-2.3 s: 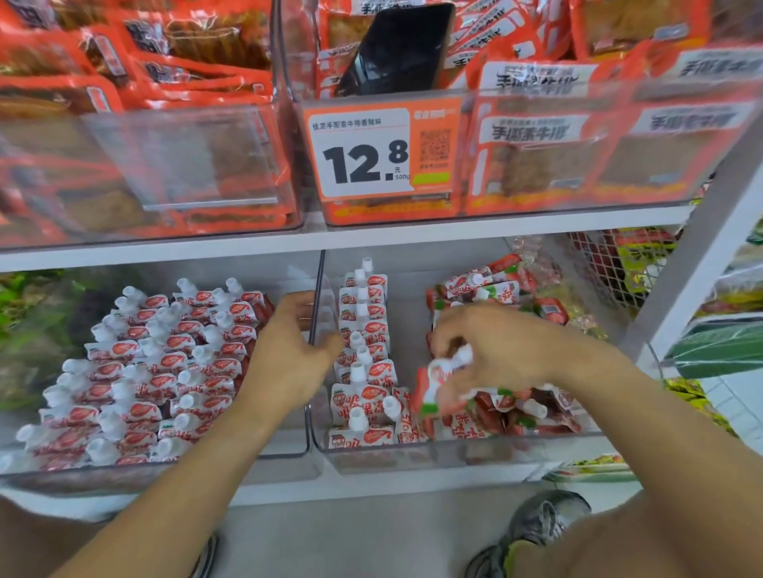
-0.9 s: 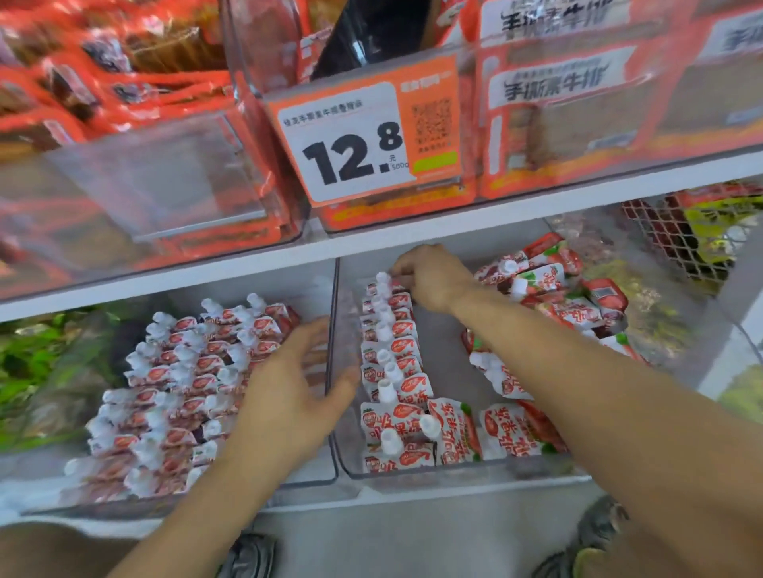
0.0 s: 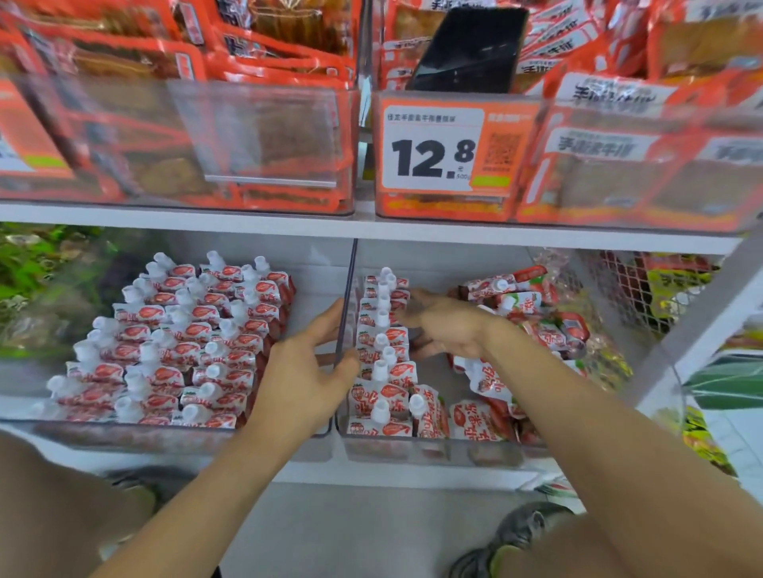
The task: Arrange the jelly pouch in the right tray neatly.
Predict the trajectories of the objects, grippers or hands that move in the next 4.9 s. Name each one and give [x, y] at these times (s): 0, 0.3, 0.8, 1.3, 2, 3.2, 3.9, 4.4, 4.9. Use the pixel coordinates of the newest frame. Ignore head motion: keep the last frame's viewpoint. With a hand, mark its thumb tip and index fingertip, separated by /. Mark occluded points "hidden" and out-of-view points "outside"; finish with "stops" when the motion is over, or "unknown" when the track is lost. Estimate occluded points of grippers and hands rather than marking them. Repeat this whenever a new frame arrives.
red and white jelly pouch: [429, 412] [429, 412] [425, 413] [478, 349] [430, 334] [426, 333] [442, 333] [453, 388] [449, 401]
red and white jelly pouch: [475, 421] [475, 421] [475, 421] [475, 421] [475, 421] [468, 418] [445, 428] [452, 428] [451, 428]
left hand: [354, 351]/[363, 296] [357, 353]/[357, 301] [360, 351]/[356, 304] [482, 372]/[445, 289] [446, 360]/[428, 346] [440, 356]/[424, 334] [453, 347]/[433, 319] [462, 419]/[453, 375] [441, 431]/[440, 384]
right hand: [393, 316]/[390, 294] [399, 377]/[427, 385] [429, 405]/[408, 384] [478, 354]/[498, 368] [481, 417]/[473, 378] [461, 437]/[427, 388] [462, 389]/[448, 395] [448, 393]/[434, 352] [449, 387]/[435, 378]

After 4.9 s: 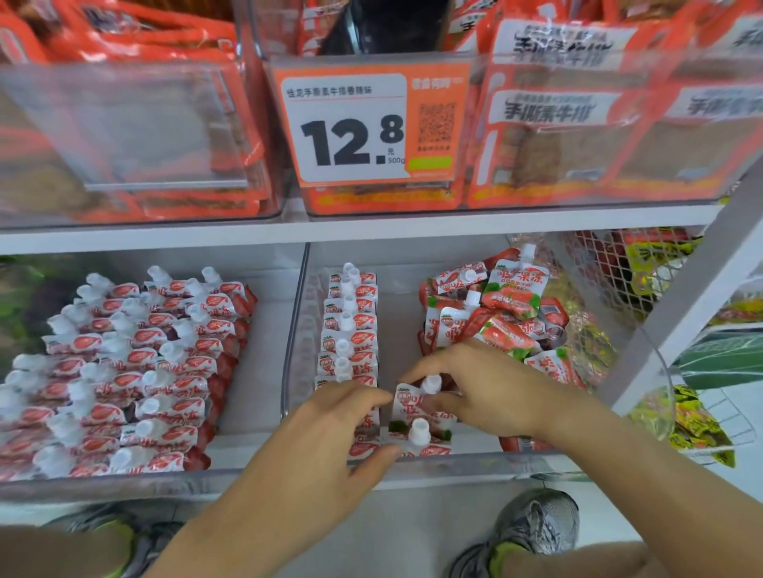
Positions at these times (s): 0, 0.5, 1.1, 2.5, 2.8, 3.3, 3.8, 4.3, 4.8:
red and white jelly pouch: [503, 334] [488, 358] [475, 289] [425, 394] [422, 393] stops
red and white jelly pouch: hidden hidden hidden [411, 341] [408, 346] [417, 369] [419, 369] [411, 370] [411, 370]
red and white jelly pouch: [459, 279] [459, 279] [459, 279] [459, 279] [459, 279] [459, 279] [450, 281] [413, 322] [401, 345]
left hand: [408, 451]/[405, 396] [446, 442]/[433, 396] [433, 432]/[428, 391] [449, 431]/[437, 380] [439, 436]/[436, 388] [452, 456]/[449, 347] [457, 444]/[447, 355] [391, 438]/[371, 378] [335, 386]/[305, 320]
right hand: [421, 395]/[406, 386] [464, 342]/[449, 328] [474, 326]/[484, 277] [405, 343]/[403, 309] [421, 361]/[416, 340] [443, 340]/[425, 333] [468, 280]/[458, 269] [417, 318]/[416, 301] [392, 349]/[383, 341]

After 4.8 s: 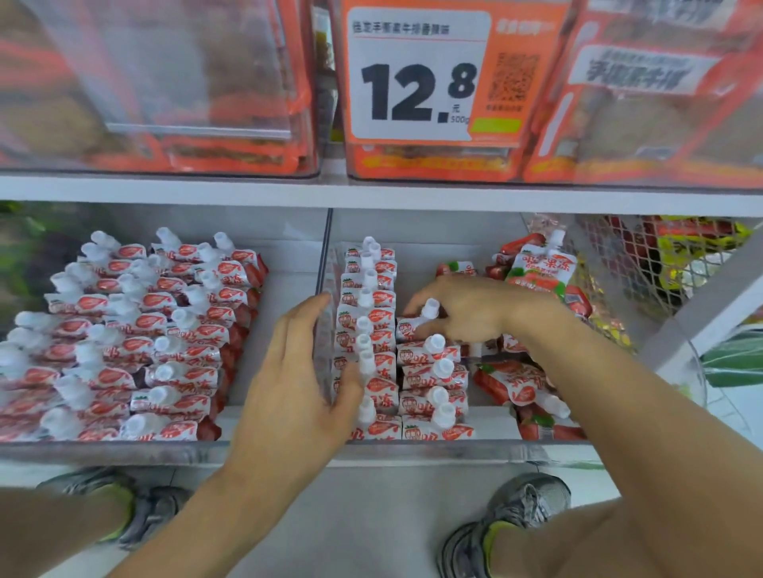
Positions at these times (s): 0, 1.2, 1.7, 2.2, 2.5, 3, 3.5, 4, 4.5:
red and white jelly pouch: [422, 325] [438, 330] [417, 329] [417, 329] [417, 329] [417, 329] [435, 333] stops
red and white jelly pouch: hidden [530, 292] [505, 323] [546, 327] [533, 329] [471, 302] [483, 263] [425, 300] [424, 312]
left hand: [359, 363]/[332, 294] [486, 297]/[474, 297] [485, 334]/[448, 306] [464, 319]/[454, 308] [473, 300]/[465, 292] [450, 286]/[453, 282] [460, 342]/[421, 347] [343, 347]/[340, 298] [341, 392]/[323, 325]
right hand: [412, 329]/[401, 321] [533, 322]/[510, 250] [498, 344]/[529, 333] [578, 335]/[567, 313] [528, 300]/[550, 317] [476, 321]/[495, 300] [492, 264]/[487, 232] [418, 293]/[410, 279] [440, 321]/[417, 306]

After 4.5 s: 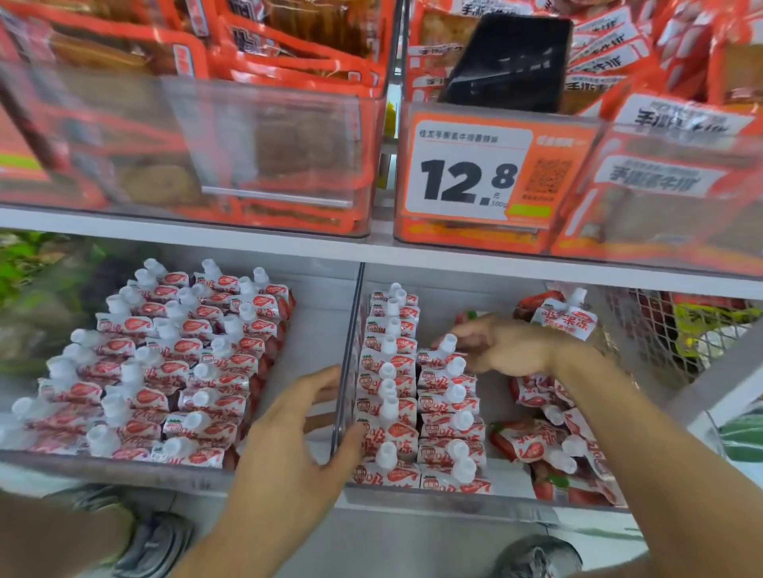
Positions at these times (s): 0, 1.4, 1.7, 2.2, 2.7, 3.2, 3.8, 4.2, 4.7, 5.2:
red and white jelly pouch: hidden [440, 338] [457, 343] [455, 345] [454, 342] [443, 341] stops
red and white jelly pouch: [491, 337] [491, 337] [491, 337] [484, 339] [499, 296] [442, 322] [456, 328] [454, 328] [442, 323] [442, 323]
red and white jelly pouch: [564, 319] [564, 319] [564, 319] [564, 319] [564, 319] [564, 319] [556, 318] [551, 318] [451, 309] [441, 307]
left hand: [366, 433]/[355, 367] [481, 399]/[471, 350] [483, 367]/[467, 325] [485, 368]/[471, 322] [486, 366]/[472, 325] [467, 413]/[454, 373] [473, 340]/[455, 317] [472, 346]/[454, 328] [391, 356]/[390, 303] [368, 364]/[386, 345]
right hand: [458, 368]/[436, 352] [459, 349]/[435, 336] [498, 336]/[497, 304] [480, 365]/[491, 321] [486, 298]/[494, 289] [448, 318]/[443, 307] [531, 313]/[537, 293] [536, 320]/[552, 308] [478, 315]/[453, 288] [445, 319]/[431, 315]

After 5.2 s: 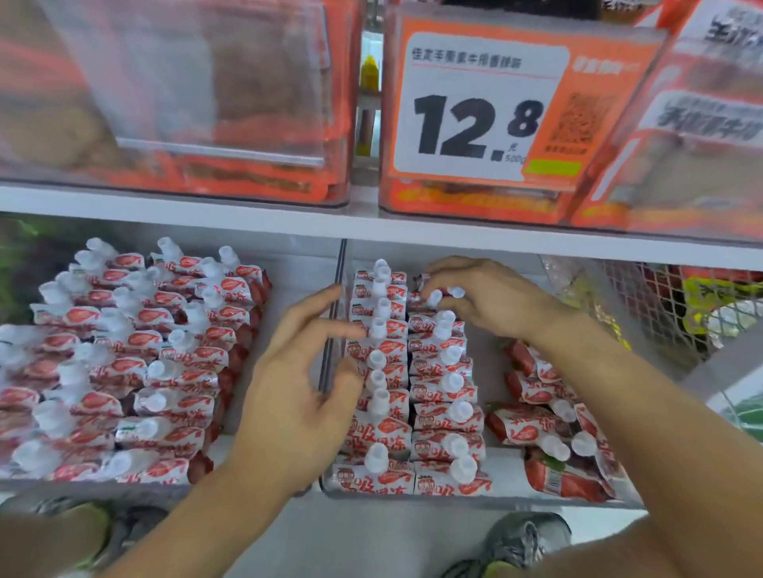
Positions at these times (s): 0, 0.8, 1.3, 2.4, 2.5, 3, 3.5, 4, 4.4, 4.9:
red and white jelly pouch: [522, 427] [522, 427] [522, 427] [522, 427] [522, 427] [522, 427] [522, 427] [508, 421] [496, 416] [505, 413]
red and white jelly pouch: [565, 478] [565, 478] [565, 478] [565, 478] [565, 478] [565, 478] [565, 478] [565, 478] [565, 478] [542, 466]
red and white jelly pouch: [605, 434] [605, 434] [605, 434] [605, 434] [605, 434] [605, 434] [605, 434] [599, 453] [562, 445] hidden
left hand: [352, 359]/[373, 336] [350, 354]/[367, 345] [351, 353]/[367, 346] [347, 359]/[367, 347] [348, 357]/[369, 344] [343, 365]/[368, 349] [353, 364]/[382, 356] [599, 494]/[591, 442] [555, 387]/[549, 380] [556, 405]/[552, 396]
right hand: [438, 301]/[422, 296] [482, 297]/[442, 270] [482, 262]/[479, 264] [452, 271]/[440, 266] [445, 279]/[427, 274] [456, 285]/[457, 265] [507, 336]/[501, 303] [580, 474]/[622, 437] [597, 412]/[596, 399] [545, 483]/[548, 451]

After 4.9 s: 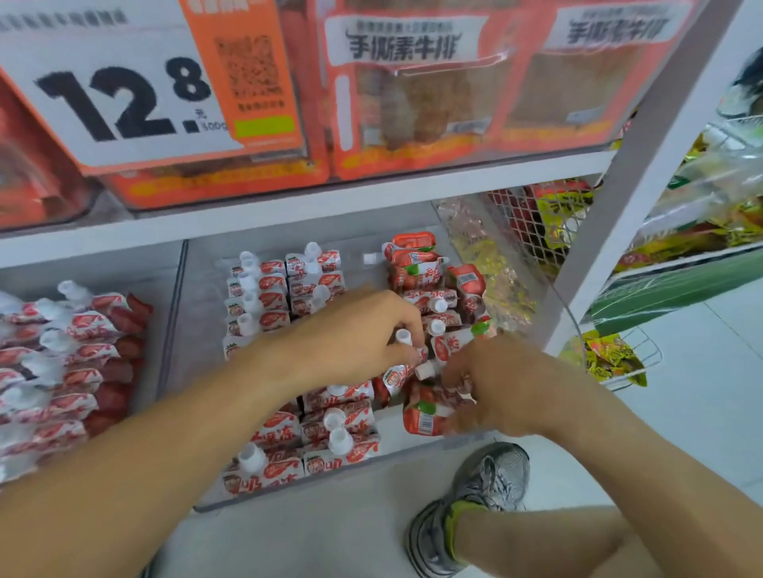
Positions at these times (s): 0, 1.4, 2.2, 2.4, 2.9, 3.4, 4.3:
red and white jelly pouch: [398, 371] [419, 432] stops
red and white jelly pouch: [432, 411] [414, 398] [404, 404] stops
red and white jelly pouch: hidden [473, 360] [406, 352] [405, 374] [395, 378] [417, 362] [400, 376]
red and white jelly pouch: hidden [410, 322] [410, 322] [410, 322] [410, 322] [415, 323] [382, 339]
left hand: [429, 352]/[428, 344] [421, 386]/[425, 379] [434, 436]/[426, 409] [368, 439]/[348, 381] [379, 442]/[348, 364] [448, 408]/[426, 333] [417, 354]/[398, 342]
right hand: [433, 427]/[441, 395] [463, 370]/[440, 336] [413, 366]/[428, 346] [429, 379]/[424, 359] [418, 366]/[397, 372] [449, 357]/[413, 333] [448, 316]/[430, 309]

